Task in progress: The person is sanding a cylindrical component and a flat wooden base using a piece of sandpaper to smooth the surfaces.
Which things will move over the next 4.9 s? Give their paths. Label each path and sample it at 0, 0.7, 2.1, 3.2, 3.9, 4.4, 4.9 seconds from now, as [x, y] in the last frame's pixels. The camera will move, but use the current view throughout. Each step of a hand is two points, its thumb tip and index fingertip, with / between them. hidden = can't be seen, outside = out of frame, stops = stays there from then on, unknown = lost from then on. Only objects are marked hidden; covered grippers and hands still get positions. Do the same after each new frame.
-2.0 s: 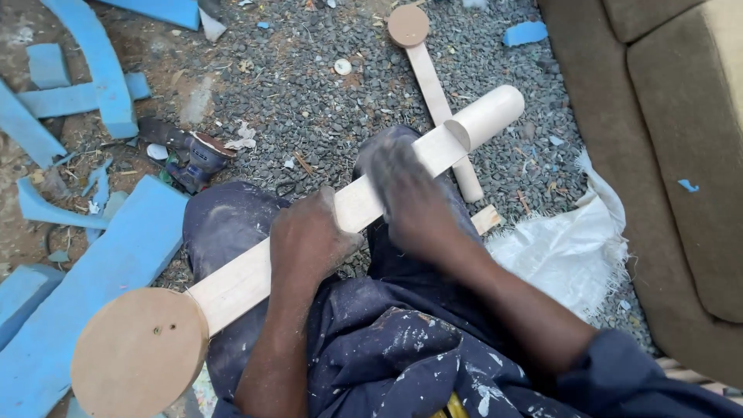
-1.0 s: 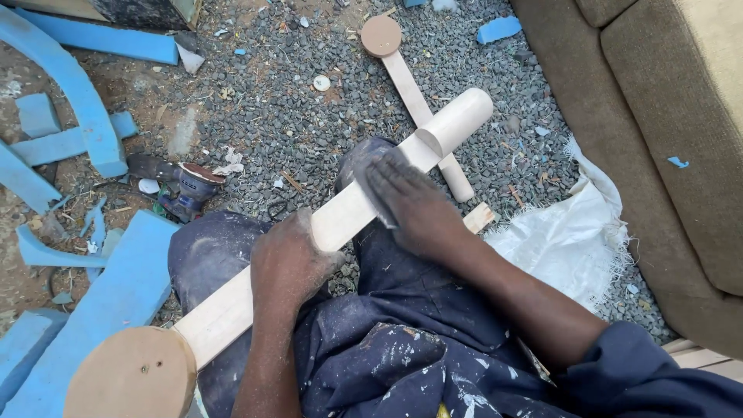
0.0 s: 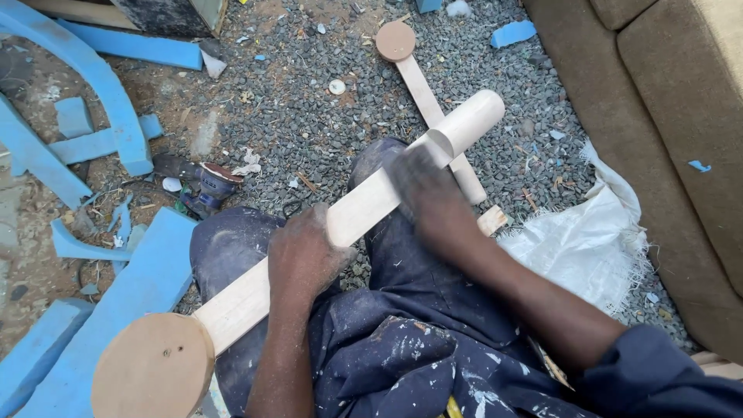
dark piece of sandpaper: [412, 174] [382, 210] [471, 175] [387, 198] [435, 137] [440, 145] [406, 161]
left hand: [344, 252]/[324, 215] [342, 248]/[324, 209] [376, 220]/[365, 199] [326, 194]/[324, 216] [335, 201]/[330, 231] [312, 175]/[320, 194] [285, 174]/[296, 175]
right hand: [423, 197]/[393, 170] [426, 240]/[366, 204] [473, 182]/[481, 171] [363, 238]/[365, 192] [425, 128]/[428, 114] [430, 146]/[431, 138] [393, 160]/[385, 153]

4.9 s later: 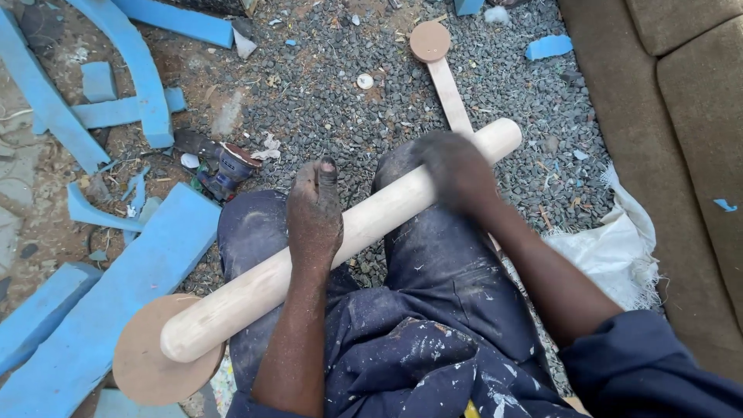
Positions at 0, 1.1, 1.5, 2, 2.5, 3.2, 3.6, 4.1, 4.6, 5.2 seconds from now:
wooden leg with round disc base: [323, 247] [317, 245] [318, 245] [317, 242] [319, 244] [318, 243] [315, 248] [306, 241] [299, 223] [297, 228]
dark piece of sandpaper: [439, 163] [474, 136] [413, 169] [409, 168] [416, 168] [494, 117] [458, 138] [525, 149] [497, 168] [459, 187]
left hand: [322, 165]/[329, 167] [365, 245]/[356, 218] [374, 238]/[361, 219] [374, 234]/[359, 215] [374, 234]/[360, 216] [367, 236]/[354, 215] [373, 240]/[360, 204] [386, 212]/[385, 177] [379, 192]/[369, 179] [381, 193]/[369, 181]
right hand: [425, 160]/[417, 152] [460, 120]/[463, 107] [392, 171]/[394, 154] [392, 169]/[393, 152] [394, 169]/[392, 155] [483, 99]/[488, 84] [444, 130]/[450, 118] [510, 167]/[529, 118] [490, 186]/[484, 134] [448, 209]/[464, 141]

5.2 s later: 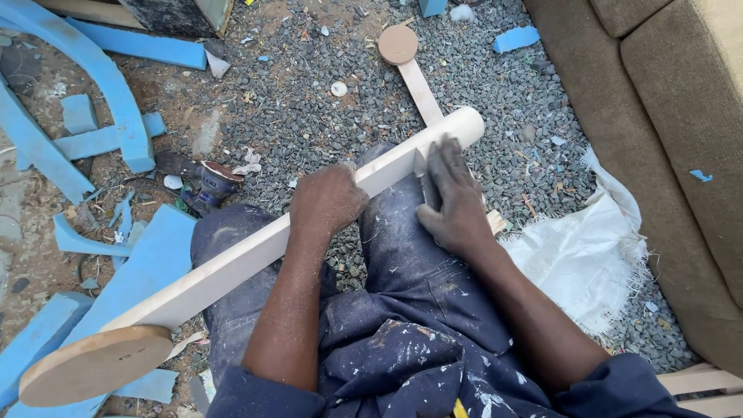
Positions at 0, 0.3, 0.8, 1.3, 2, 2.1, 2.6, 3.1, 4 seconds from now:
wooden leg with round disc base: [276, 238] [277, 240] [277, 240] [277, 243] [293, 275] [296, 273] [294, 292] [303, 301] [300, 303]
dark piece of sandpaper: [432, 186] [452, 187] [464, 175] [468, 192] [458, 155] [399, 195] [425, 190] [467, 165] [429, 201]
left hand: [357, 198]/[346, 187] [360, 198]/[347, 190] [358, 197]/[346, 192] [368, 202]/[354, 192] [367, 203]/[347, 233] [354, 197]/[345, 234] [399, 243]/[359, 232] [381, 277]/[359, 259] [371, 269]/[356, 246]
right hand: [423, 209]/[432, 141] [447, 149]/[452, 136] [479, 147]/[470, 141] [476, 160]/[471, 149] [441, 156]/[442, 141] [376, 208]/[378, 180] [406, 196]/[401, 176] [450, 167]/[450, 165] [414, 187]/[423, 165]

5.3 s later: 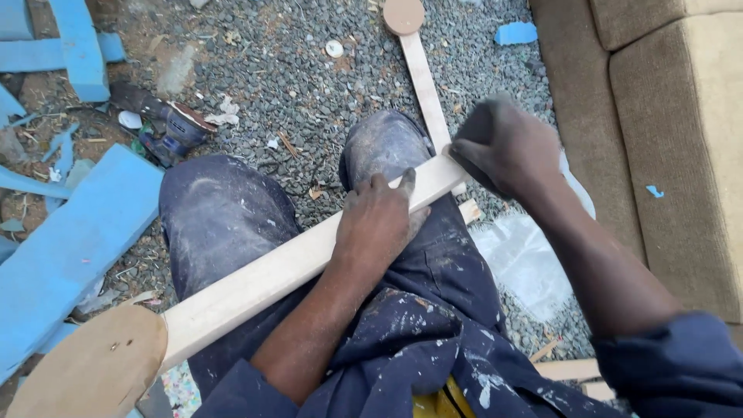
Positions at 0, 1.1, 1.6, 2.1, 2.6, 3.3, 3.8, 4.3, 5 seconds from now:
wooden leg with round disc base: [302, 258] [307, 252] [312, 246] [294, 245] [294, 236] [298, 251] [299, 249] [303, 243] [306, 238]
dark piece of sandpaper: [478, 145] [457, 130] [473, 137] [536, 160] [490, 156] [451, 132] [451, 112] [456, 137] [443, 110]
left hand: [424, 209]/[407, 175] [438, 204]/[404, 170] [437, 206]/[402, 167] [416, 200]/[394, 157] [424, 184]/[385, 165] [429, 197]/[386, 174] [429, 198]/[392, 170] [431, 188]/[390, 166] [432, 189]/[389, 164]
right hand: [459, 147]/[482, 117] [450, 135]/[462, 105] [457, 147]/[483, 109] [516, 167]/[548, 128] [483, 143]/[504, 128] [428, 119]/[455, 111] [429, 100]/[460, 99] [444, 113]/[470, 105] [424, 94]/[451, 91]

